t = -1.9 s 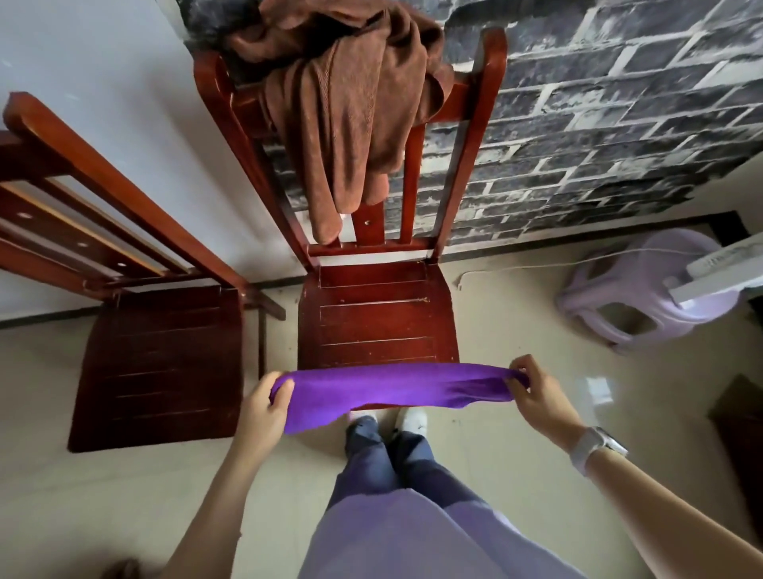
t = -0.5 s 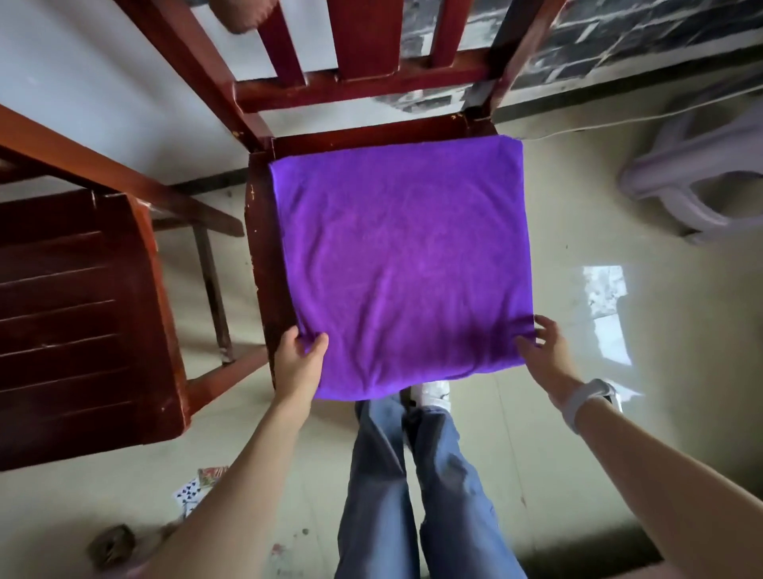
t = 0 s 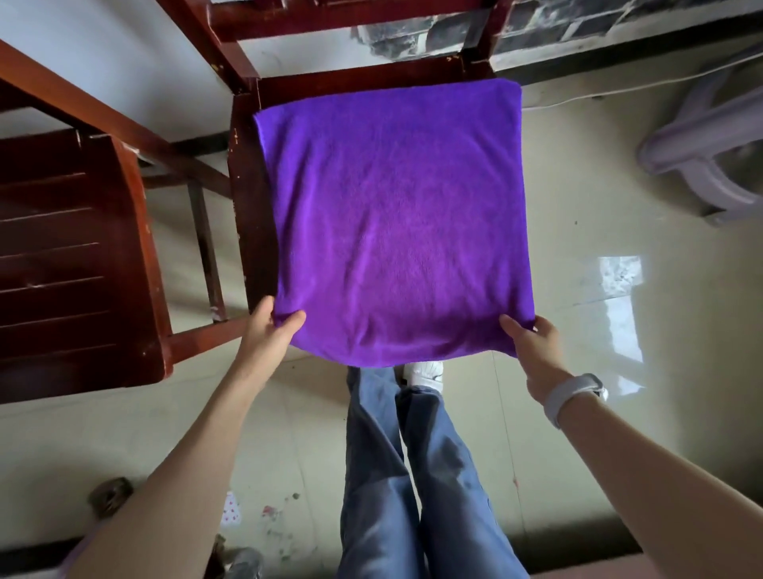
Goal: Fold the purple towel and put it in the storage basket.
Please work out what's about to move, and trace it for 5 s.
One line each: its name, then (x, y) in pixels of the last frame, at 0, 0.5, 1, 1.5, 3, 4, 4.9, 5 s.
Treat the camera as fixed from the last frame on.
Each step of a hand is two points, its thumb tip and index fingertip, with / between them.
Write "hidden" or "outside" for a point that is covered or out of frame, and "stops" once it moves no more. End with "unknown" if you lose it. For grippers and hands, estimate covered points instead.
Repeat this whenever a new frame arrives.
purple towel: (399, 224) (403, 233) (395, 222) (397, 219) (444, 309) (426, 304) (454, 389) (472, 442)
left hand: (307, 313)/(299, 311) (299, 337)/(294, 352) (295, 334)/(295, 326) (305, 335)/(298, 337) (77, 309)/(67, 303) outside (69, 470)/(5, 525) (60, 487)/(9, 513)
right hand: (500, 317)/(505, 317) (521, 339)/(516, 341) (516, 325)/(510, 328) (512, 317)/(506, 319) outside outside outside outside

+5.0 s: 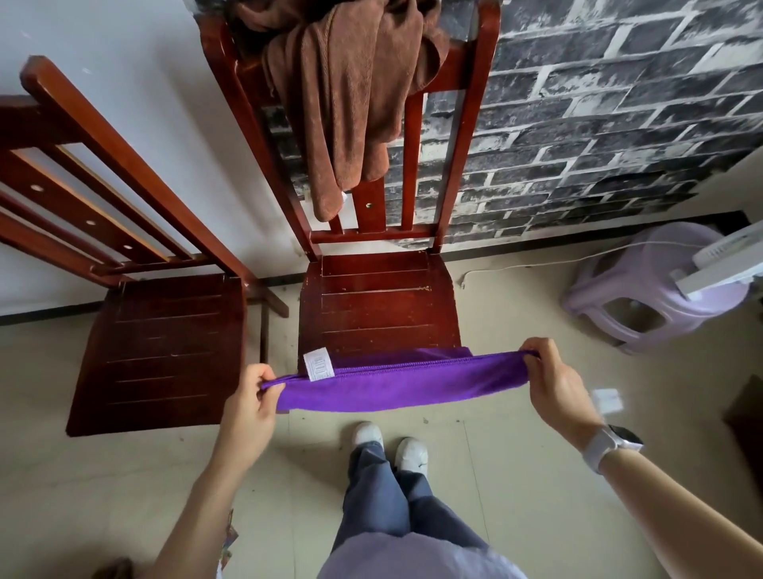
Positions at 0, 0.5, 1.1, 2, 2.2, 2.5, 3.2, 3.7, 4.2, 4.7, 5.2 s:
purple towel: (399, 382) (385, 347) (378, 318) (384, 348) stops
left hand: (275, 384)/(272, 380) (285, 302)/(290, 294) (298, 267)/(300, 263) (307, 387)/(311, 389) (303, 396)/(312, 391) (317, 391)/(315, 392) (353, 380)/(357, 371) (369, 379)/(360, 324) (362, 391)/(355, 339) (365, 391)/(355, 342) (360, 374)/(353, 342)
right hand: (528, 357)/(520, 353) (482, 285)/(478, 283) (457, 257)/(452, 253) (472, 387)/(462, 379) (469, 395)/(461, 387) (460, 386)/(457, 383) (418, 374)/(411, 364) (405, 353)/(405, 327) (459, 346)/(466, 344) (455, 352)/(456, 355) (444, 343)/(446, 341)

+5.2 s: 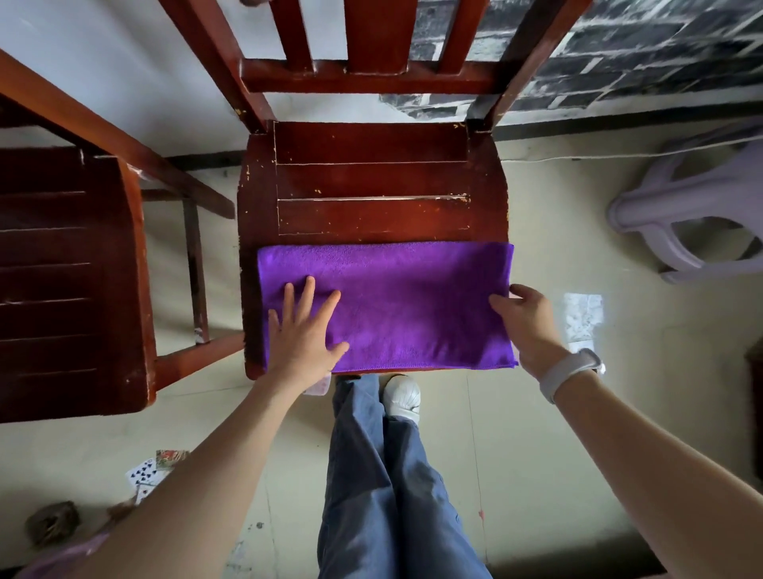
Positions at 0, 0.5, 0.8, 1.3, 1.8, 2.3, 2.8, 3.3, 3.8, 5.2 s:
purple towel: (386, 307) (329, 305) (325, 310) (319, 311) (324, 310) (321, 309) (318, 310) (361, 274) (360, 276) outside
left hand: (348, 340)/(335, 287) (278, 317)/(311, 308) (302, 340)/(300, 334) (268, 351)/(271, 352) (271, 329)/(268, 353) (299, 337)/(284, 274) (296, 310)/(282, 260) (307, 267)/(286, 249) (315, 242)/(315, 240) outside
right hand: (492, 299)/(492, 293) (325, 298)/(315, 276) (333, 254)/(331, 223) (277, 251)/(284, 235) (343, 296)/(331, 279) (333, 331)/(320, 291) (373, 324)/(384, 302) (445, 236)/(455, 220) (406, 281)/(406, 286) outside

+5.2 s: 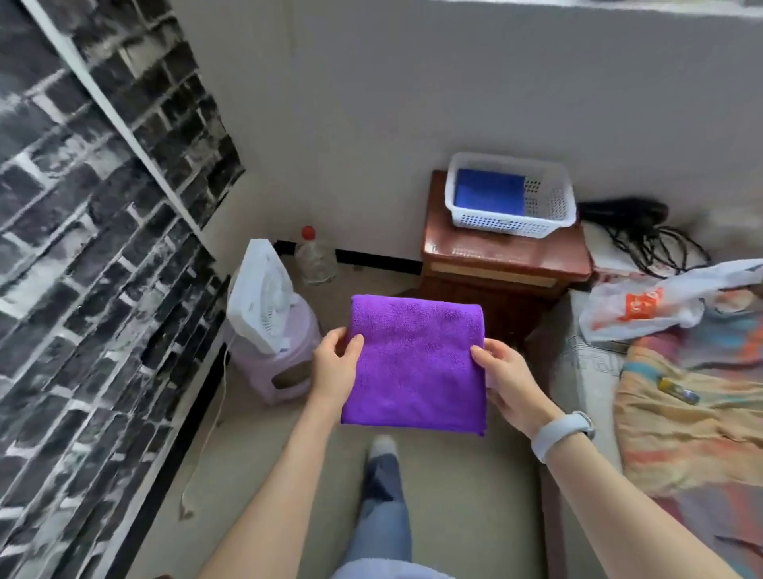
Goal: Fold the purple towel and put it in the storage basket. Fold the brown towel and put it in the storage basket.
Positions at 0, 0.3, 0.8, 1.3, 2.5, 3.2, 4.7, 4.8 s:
purple towel: (416, 364) (465, 244) (507, 166) (498, 175) (507, 153) hidden hidden hidden
left hand: (359, 337)/(359, 331) (420, 224)/(417, 222) (467, 157)/(463, 160) (478, 174)/(469, 151) (433, 122)/(423, 117) outside outside unknown
right hand: (470, 344)/(459, 344) (510, 241)/(507, 240) (544, 163)/(542, 161) (523, 184)/(527, 172) (469, 121)/(460, 125) (242, 435)/(261, 434) outside outside

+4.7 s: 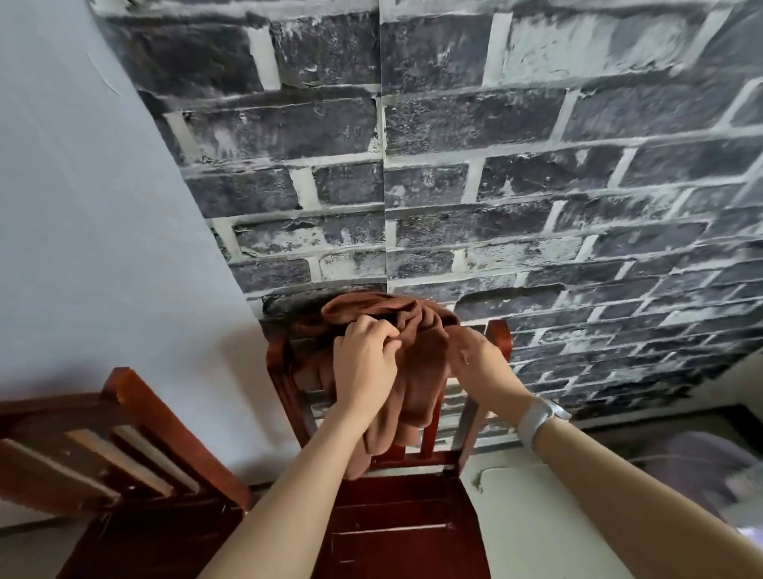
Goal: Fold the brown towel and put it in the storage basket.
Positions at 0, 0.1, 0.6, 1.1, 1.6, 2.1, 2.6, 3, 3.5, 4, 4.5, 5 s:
brown towel: (403, 370) (402, 371) (390, 413) (593, 468) outside (694, 537) (623, 508) (565, 544) (545, 578) outside outside outside
left hand: (394, 338)/(394, 335) (389, 344)/(389, 341) (362, 397)/(353, 369) (491, 403)/(487, 352) (739, 468)/(755, 458) (630, 413)/(628, 412) (569, 412)/(567, 399) (488, 462)/(531, 460) (470, 499)/(482, 491) (422, 536)/(446, 541) (397, 531)/(416, 517) outside/(349, 572)
right hand: (452, 348)/(441, 325) (448, 341)/(440, 300) (451, 342)/(438, 319) (664, 395)/(672, 378) outside outside (699, 452)/(699, 462) (654, 537)/(636, 534) (660, 560)/(667, 562) (637, 552)/(624, 541) (613, 562)/(623, 574) (617, 568)/(626, 576)

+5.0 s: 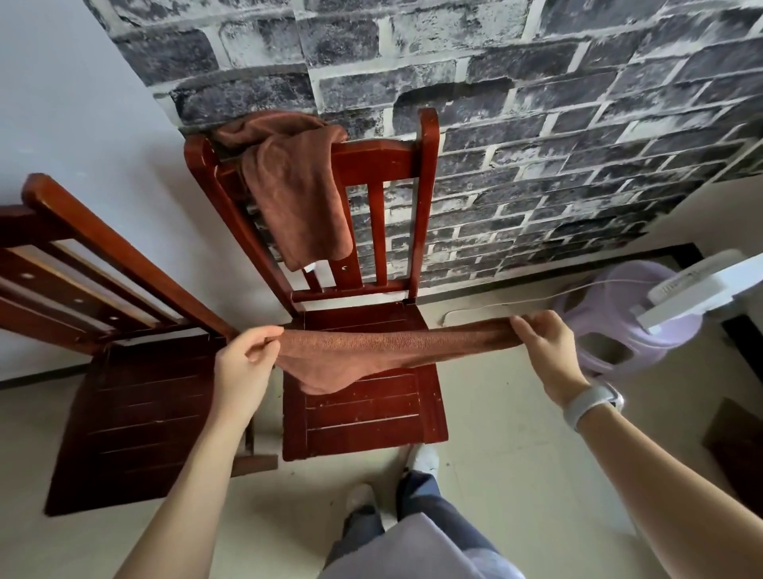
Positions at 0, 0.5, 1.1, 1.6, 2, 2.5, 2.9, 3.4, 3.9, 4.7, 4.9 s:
brown towel: (387, 352) (354, 463) (344, 399) (360, 371) stops
left hand: (275, 343)/(284, 326) (242, 450)/(242, 445) (260, 366)/(259, 363) (290, 339)/(283, 334) (301, 420)/(292, 423) (305, 420)/(300, 423) (305, 438)/(301, 436) (306, 449)/(305, 449) (305, 443)/(301, 443) (296, 445)/(292, 434) (285, 431)/(286, 420)
right hand: (513, 316)/(520, 322) (466, 474)/(459, 449) (423, 350)/(429, 353) (417, 311)/(420, 297) (431, 418)/(438, 421) (428, 424)/(426, 427) (439, 431)/(439, 431) (436, 442)/(434, 442) (436, 438)/(433, 437) (443, 432)/(440, 430) (445, 418)/(447, 413)

